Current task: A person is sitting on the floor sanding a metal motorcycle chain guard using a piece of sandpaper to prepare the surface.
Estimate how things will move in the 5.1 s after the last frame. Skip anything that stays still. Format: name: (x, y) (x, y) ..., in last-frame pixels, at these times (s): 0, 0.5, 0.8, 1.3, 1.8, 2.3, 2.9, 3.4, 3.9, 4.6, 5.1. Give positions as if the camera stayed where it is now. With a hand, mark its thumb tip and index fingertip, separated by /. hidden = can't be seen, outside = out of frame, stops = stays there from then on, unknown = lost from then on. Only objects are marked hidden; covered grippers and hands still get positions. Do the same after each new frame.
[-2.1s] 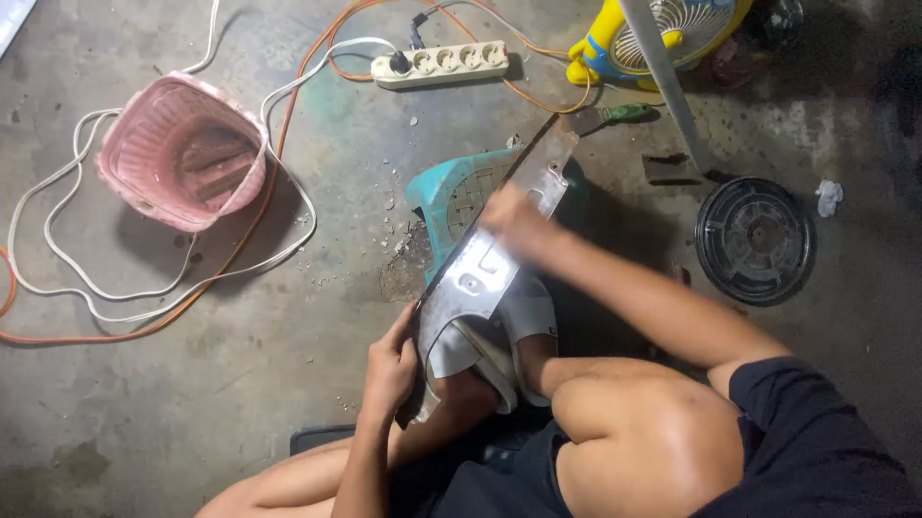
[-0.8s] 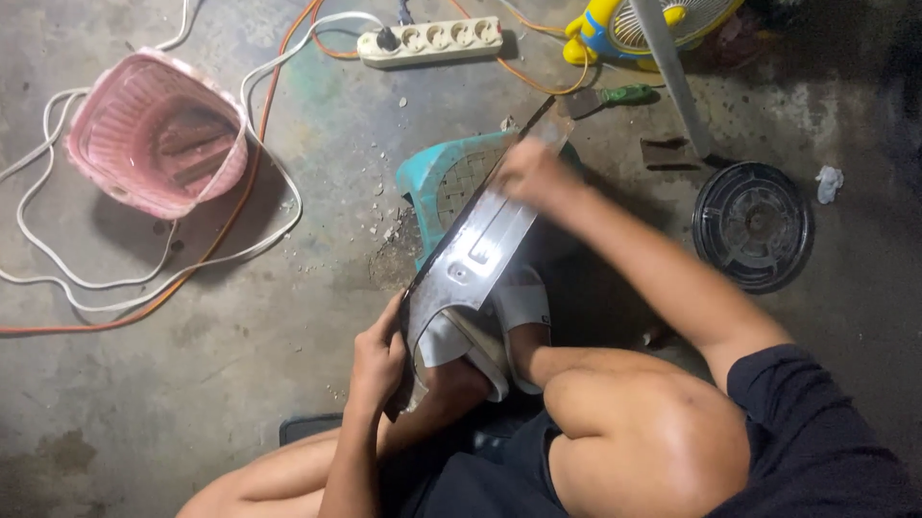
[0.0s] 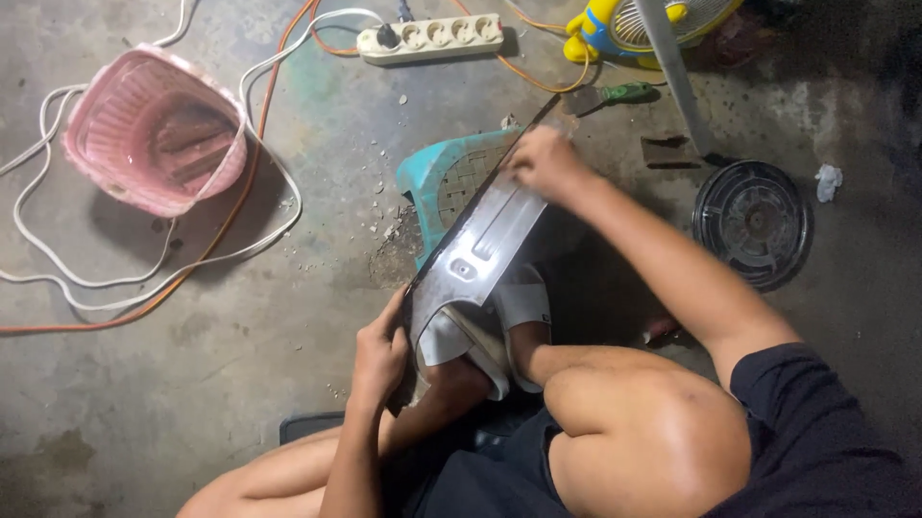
small piece of brown sandpaper: (509, 173) (514, 170) (517, 169) (517, 170) (517, 171) (517, 171) (460, 244) (514, 180) (521, 170) (505, 199) (513, 185)
right hand: (515, 172)/(513, 172) (486, 204)/(491, 208) (519, 170)/(518, 172) (484, 215)/(491, 224) (476, 238)/(478, 244) (523, 168)/(523, 173) (463, 246)/(467, 248) (516, 173)/(512, 181) (523, 161)/(523, 168) (502, 188)/(503, 196) (513, 179)/(512, 185)

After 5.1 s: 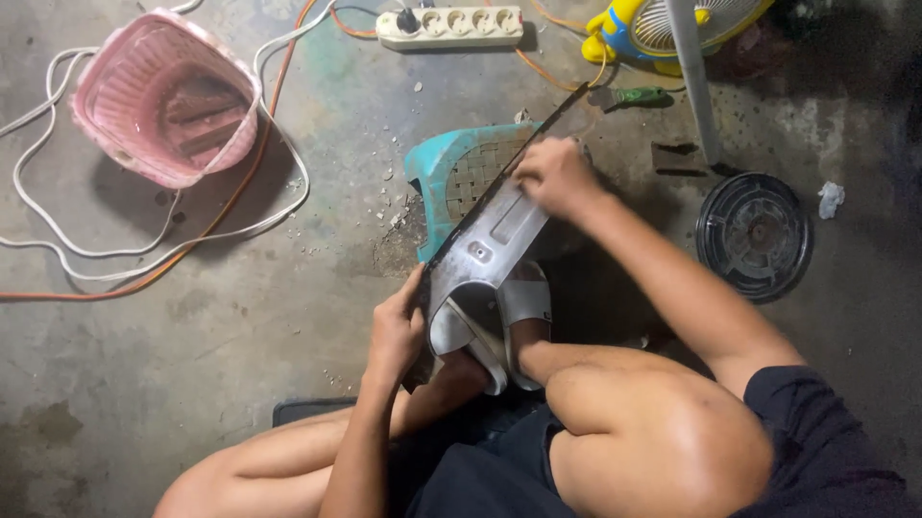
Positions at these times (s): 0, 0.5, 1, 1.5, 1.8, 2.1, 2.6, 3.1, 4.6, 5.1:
small piece of brown sandpaper: (520, 183) (493, 214) (465, 245) (466, 247) (466, 248) (465, 250) (462, 254) (502, 206) (504, 193) (517, 173)
right hand: (520, 177)/(519, 182) (489, 209)/(493, 214) (467, 251)/(467, 249) (491, 225)/(487, 222) (466, 254)/(469, 255) (487, 212)/(490, 220) (468, 253)/(465, 256) (501, 205)/(500, 205) (504, 193)/(500, 192) (521, 169)/(513, 170)

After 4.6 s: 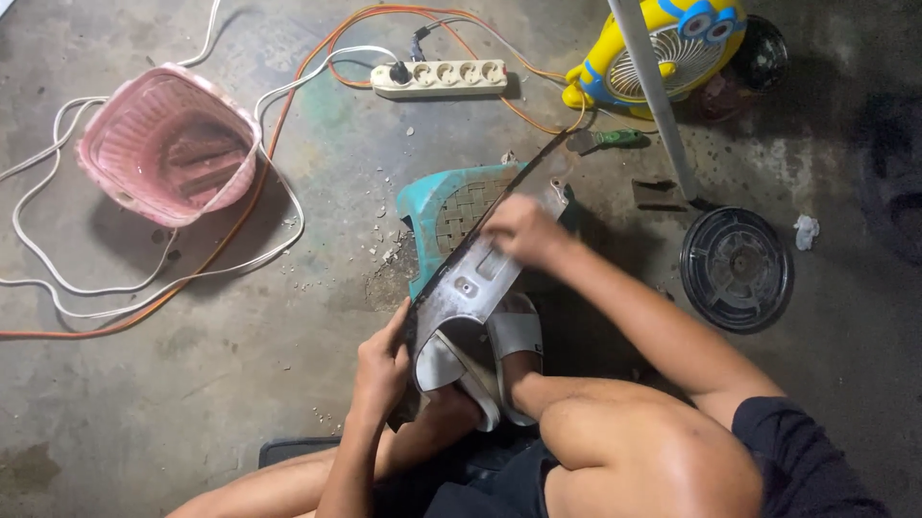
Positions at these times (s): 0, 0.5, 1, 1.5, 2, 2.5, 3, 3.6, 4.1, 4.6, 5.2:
small piece of brown sandpaper: (491, 236) (504, 217) (468, 270) (491, 239) (513, 211) (488, 242) (463, 273) (509, 215) hidden hidden hidden
right hand: (492, 236)/(487, 235) (507, 214)/(500, 215) (477, 269)/(467, 270) (498, 233)/(492, 234) (515, 212)/(507, 214) (465, 263)/(463, 264) (467, 272)/(460, 272) (515, 210)/(510, 214) (462, 274)/(460, 275) (471, 264)/(462, 266) (498, 236)/(498, 240)

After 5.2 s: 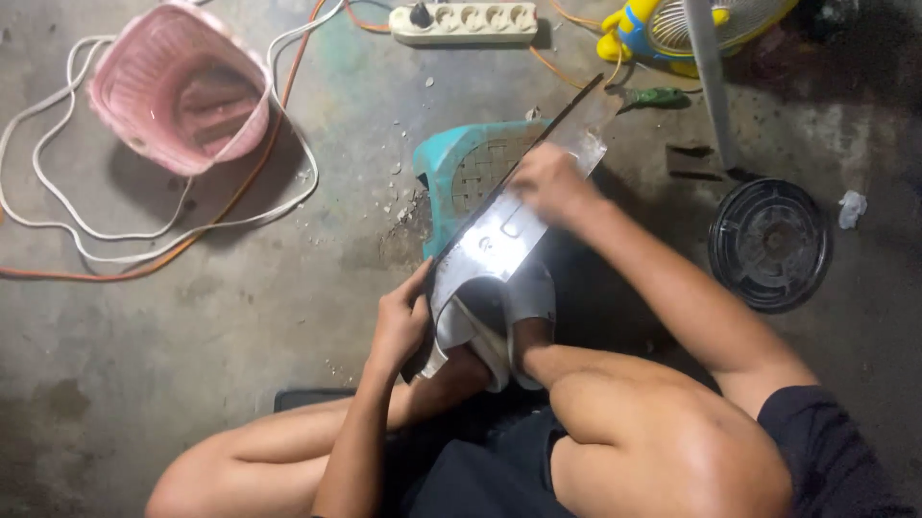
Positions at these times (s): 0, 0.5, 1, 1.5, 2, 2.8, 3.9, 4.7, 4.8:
metal motorcycle chain guard: (503, 223) (512, 216) (514, 220) (513, 224) (514, 231) (527, 203) (530, 214) (524, 217) (527, 208)
small piece of brown sandpaper: hidden (556, 142) (564, 164) (560, 169) (519, 210) (464, 261) (500, 235) (506, 235) hidden
left hand: (417, 298)/(432, 256) (427, 295)/(438, 272) (428, 296)/(440, 271) (427, 297)/(440, 271) (422, 306)/(436, 269) (425, 301)/(439, 278) (434, 310)/(445, 262) (442, 316)/(448, 268) (441, 316)/(447, 268)
right hand: (519, 189)/(518, 193) (585, 138)/(560, 137) (591, 149)/(569, 147) (591, 155)/(566, 150) (534, 209)/(512, 205) (482, 257)/(471, 265) (501, 235)/(490, 231) (512, 227)/(504, 227) (489, 251)/(483, 252)

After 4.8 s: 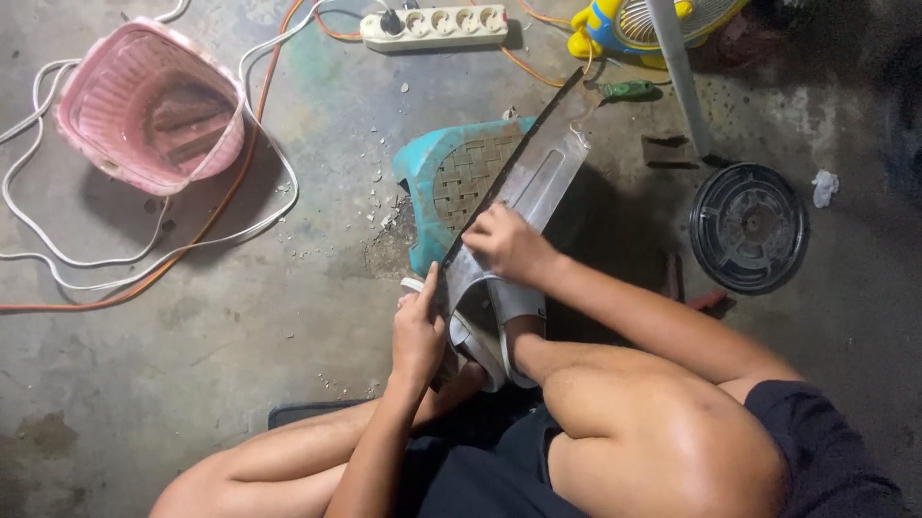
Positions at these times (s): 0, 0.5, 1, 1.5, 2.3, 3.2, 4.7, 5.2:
metal motorcycle chain guard: (511, 201) (510, 201) (513, 198) (512, 197) (512, 197) (507, 209) (508, 228) (503, 234)
small piece of brown sandpaper: hidden hidden hidden hidden hidden hidden (530, 211) (497, 241)
right hand: (476, 246)/(470, 247) (488, 250)/(471, 240) (470, 241)/(471, 240) (477, 225)/(478, 228) (481, 231)/(481, 230) (488, 219)/(488, 222) (545, 206)/(534, 202) (502, 244)/(497, 238)

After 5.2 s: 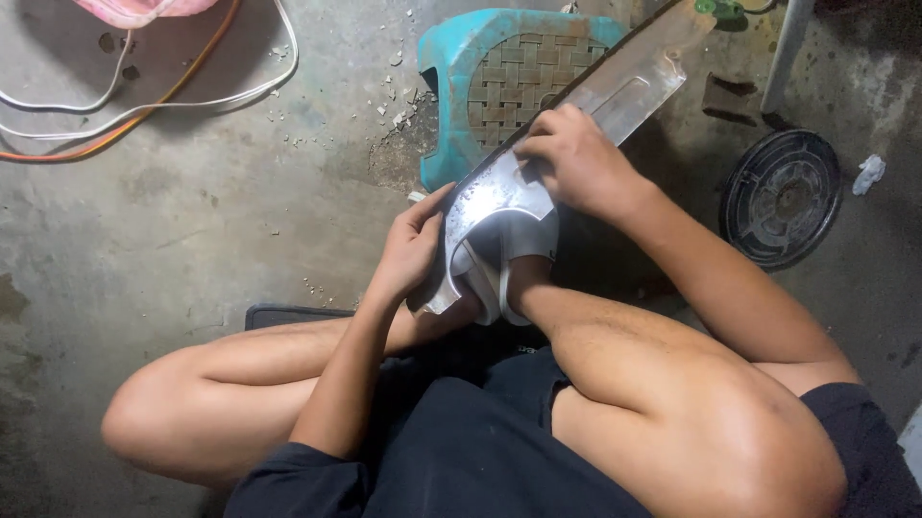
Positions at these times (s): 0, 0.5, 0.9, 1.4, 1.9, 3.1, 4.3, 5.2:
metal motorcycle chain guard: (536, 155) (552, 142) (552, 138) (555, 134) (550, 136) (546, 132) (544, 140) (542, 145)
small piece of brown sandpaper: (526, 163) (513, 161) (519, 155) (513, 160) (514, 154) (512, 150) (525, 135) (565, 99)
right hand: (532, 166)/(526, 159) (512, 168)/(509, 161) (515, 154)/(520, 153) (519, 165)/(513, 163) (522, 155)/(516, 149) (518, 152)/(512, 146) (529, 139)/(520, 139) (560, 102)/(562, 105)

